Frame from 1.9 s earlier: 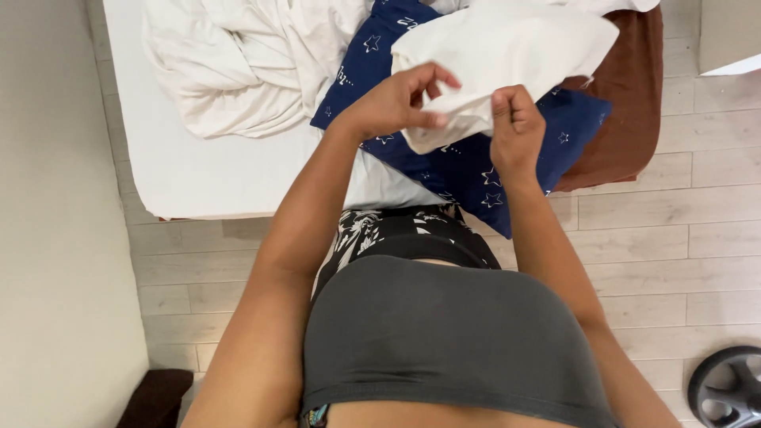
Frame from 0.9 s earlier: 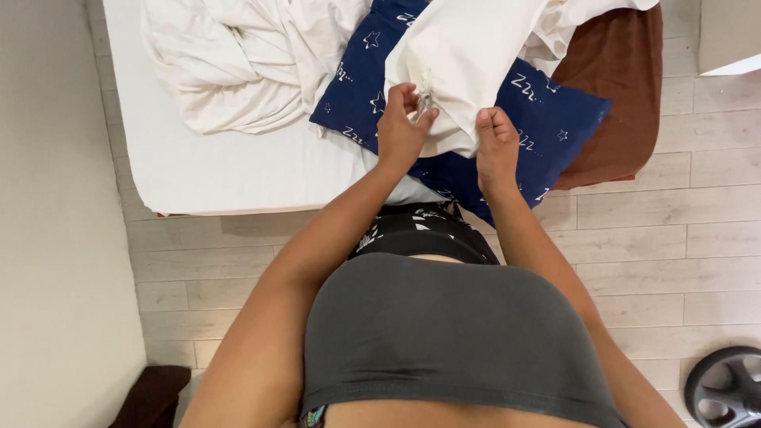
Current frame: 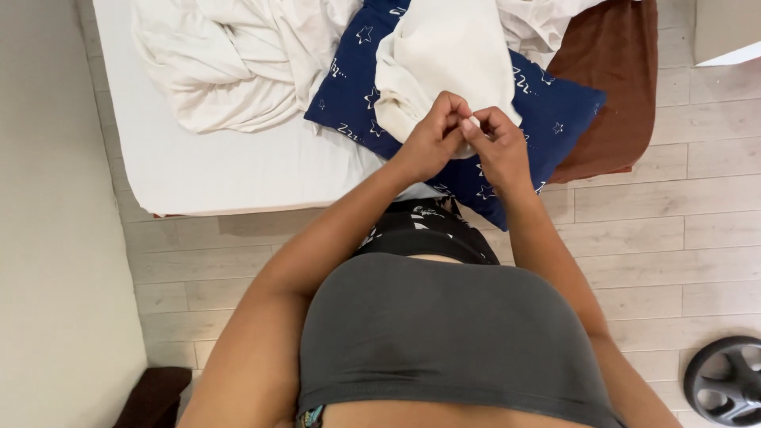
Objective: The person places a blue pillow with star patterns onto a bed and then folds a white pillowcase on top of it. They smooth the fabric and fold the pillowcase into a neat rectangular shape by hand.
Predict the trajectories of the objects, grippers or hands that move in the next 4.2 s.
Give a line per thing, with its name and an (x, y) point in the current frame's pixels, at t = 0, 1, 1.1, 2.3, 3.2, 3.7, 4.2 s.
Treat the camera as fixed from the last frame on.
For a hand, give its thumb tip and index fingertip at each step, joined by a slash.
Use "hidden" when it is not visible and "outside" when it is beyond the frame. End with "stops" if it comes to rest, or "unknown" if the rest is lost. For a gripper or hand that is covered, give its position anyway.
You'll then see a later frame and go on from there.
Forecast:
white pillowcase: (446, 62) (474, 71) (478, 64) (380, 74) (379, 73) (379, 67) (384, 67)
left hand: (471, 128)/(467, 117) (424, 169)/(421, 144) (388, 148)/(389, 132) (437, 149)/(434, 148) (435, 128)/(432, 130) (439, 113)/(436, 117) (443, 113)/(438, 117)
right hand: (463, 127)/(463, 127) (587, 63)/(592, 96) (604, 64)/(605, 100) (453, 82)/(439, 102) (438, 120)/(442, 121) (449, 93)/(451, 98) (464, 91)/(463, 96)

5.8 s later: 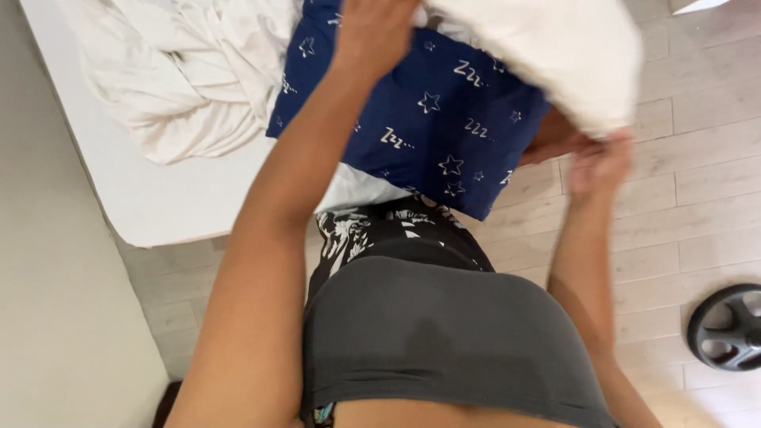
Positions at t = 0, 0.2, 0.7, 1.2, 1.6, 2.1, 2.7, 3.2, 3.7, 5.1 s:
white pillowcase: (559, 42) (445, 61) (432, 89) (439, 110) (474, 85) (511, 69) (520, 59) (521, 62) (524, 60) (529, 62)
right hand: (620, 126)/(616, 117) (501, 144)/(501, 145) (469, 156)/(465, 151) (477, 171)/(476, 166) (503, 162)/(504, 156) (540, 126)/(538, 122) (558, 104)/(557, 104) (568, 100)/(568, 98) (557, 103)/(564, 95) (565, 112)/(558, 112)

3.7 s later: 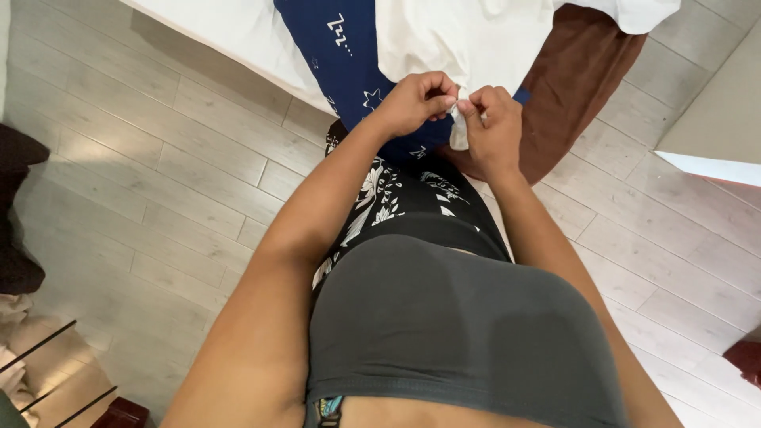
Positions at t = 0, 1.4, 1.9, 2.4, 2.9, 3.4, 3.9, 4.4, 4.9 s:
white pillowcase: (464, 42) (464, 45) (473, 34) (477, 19) (473, 17) (531, 6) (478, 24) (459, 36) (458, 38)
left hand: (453, 101)/(452, 102) (434, 91)/(431, 93) (444, 95)/(442, 93) (446, 47)/(441, 35) (445, 93)/(448, 54) (404, 30)/(433, 10) (438, 72)/(452, 64) (421, 93)/(427, 56) (456, 109)/(446, 106)
right hand: (457, 102)/(470, 103) (459, 117)/(459, 117) (476, 84)/(481, 72) (470, 67)/(470, 73) (476, 46)/(484, 47) (621, 10)/outside (464, 116)/(496, 87) (464, 91)/(466, 87) (468, 101)/(465, 94)

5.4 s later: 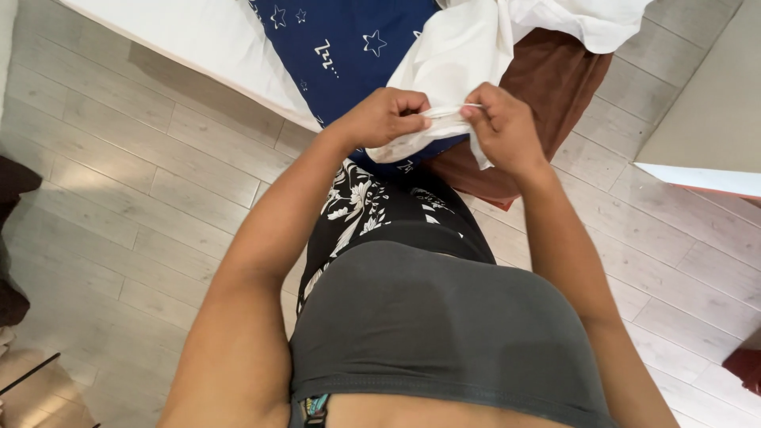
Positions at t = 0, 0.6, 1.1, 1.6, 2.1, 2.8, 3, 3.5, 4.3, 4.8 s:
white pillowcase: (454, 69) (457, 70) (450, 81) (445, 91) (450, 80) (462, 81) (460, 80) (460, 83) (469, 80) (467, 82)
left hand: (431, 125)/(425, 129) (438, 127)/(424, 137) (442, 141)/(432, 150) (417, 140)/(410, 151) (434, 131)/(426, 128) (441, 124)/(434, 118) (438, 121)/(431, 116) (433, 108)/(424, 101) (445, 101)/(434, 95) (432, 108)/(434, 87)
right hand: (463, 109)/(472, 110) (446, 129)/(452, 134) (445, 147)/(445, 153) (469, 141)/(463, 153) (466, 129)/(466, 131) (454, 127)/(447, 125) (451, 128)/(448, 129) (463, 129)/(461, 131) stops

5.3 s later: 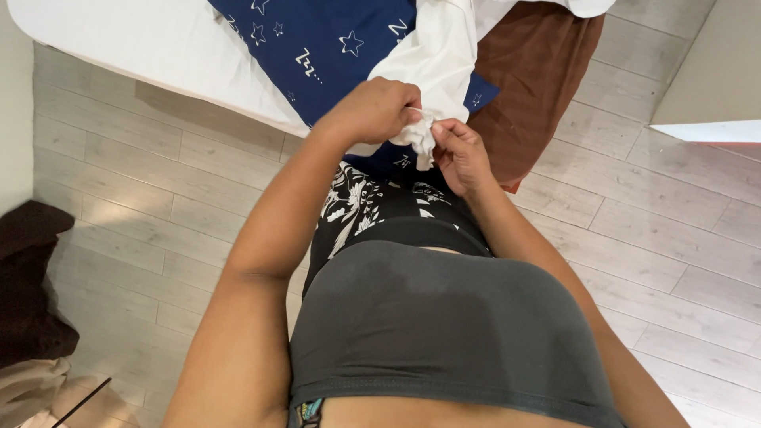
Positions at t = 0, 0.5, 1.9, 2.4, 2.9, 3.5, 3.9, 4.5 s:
white pillowcase: (435, 69) (434, 73) (440, 63) (455, 69) outside (381, 45) (381, 45) (433, 81)
blue star-patterned pillow: (357, 69) (357, 69) (357, 69) (357, 69) (357, 69) (348, 44) (367, 54) (411, 69)
left hand: (419, 115)/(411, 112) (408, 80)/(398, 81) (363, 75)/(356, 69) (320, 56)/(314, 45) unknown
right hand: (439, 127)/(436, 128) (452, 125)/(448, 124) (525, 108)/(529, 109) (513, 130)/(527, 121) (532, 55)/(525, 37) (429, 136)/(444, 138) (426, 127)/(429, 141) (529, 96)/(535, 103)

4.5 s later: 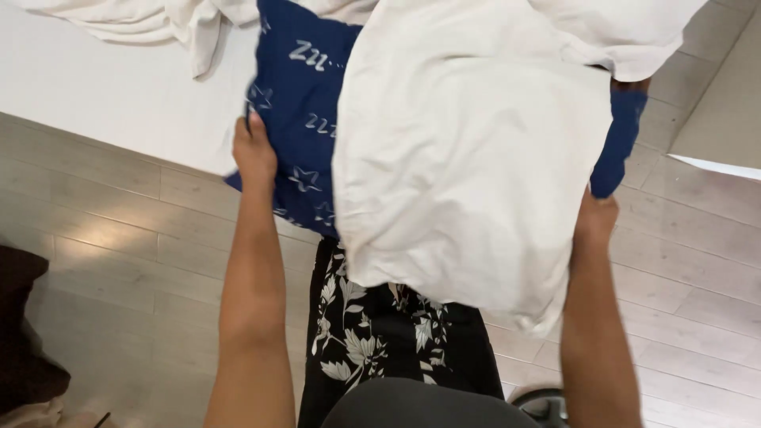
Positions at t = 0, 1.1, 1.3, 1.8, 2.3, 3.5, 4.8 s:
white pillowcase: (470, 166) (464, 185) (465, 181) (476, 198) (467, 267) (437, 157) (420, 160)
blue star-patterned pillow: (434, 131) (436, 146) stops
left hand: (262, 110)/(263, 113) (361, 180)/(351, 170) (380, 118)/(365, 109) (369, 142)/(364, 139) (315, 249)/(316, 240) (433, 116)/(428, 90) (436, 166)/(426, 140)
right hand: (577, 177)/(580, 180) (562, 197)/(544, 190) (597, 149)/(564, 148) (581, 175)/(571, 164) (602, 256)/(598, 252) (571, 103)/(571, 108) (517, 125)/(542, 102)

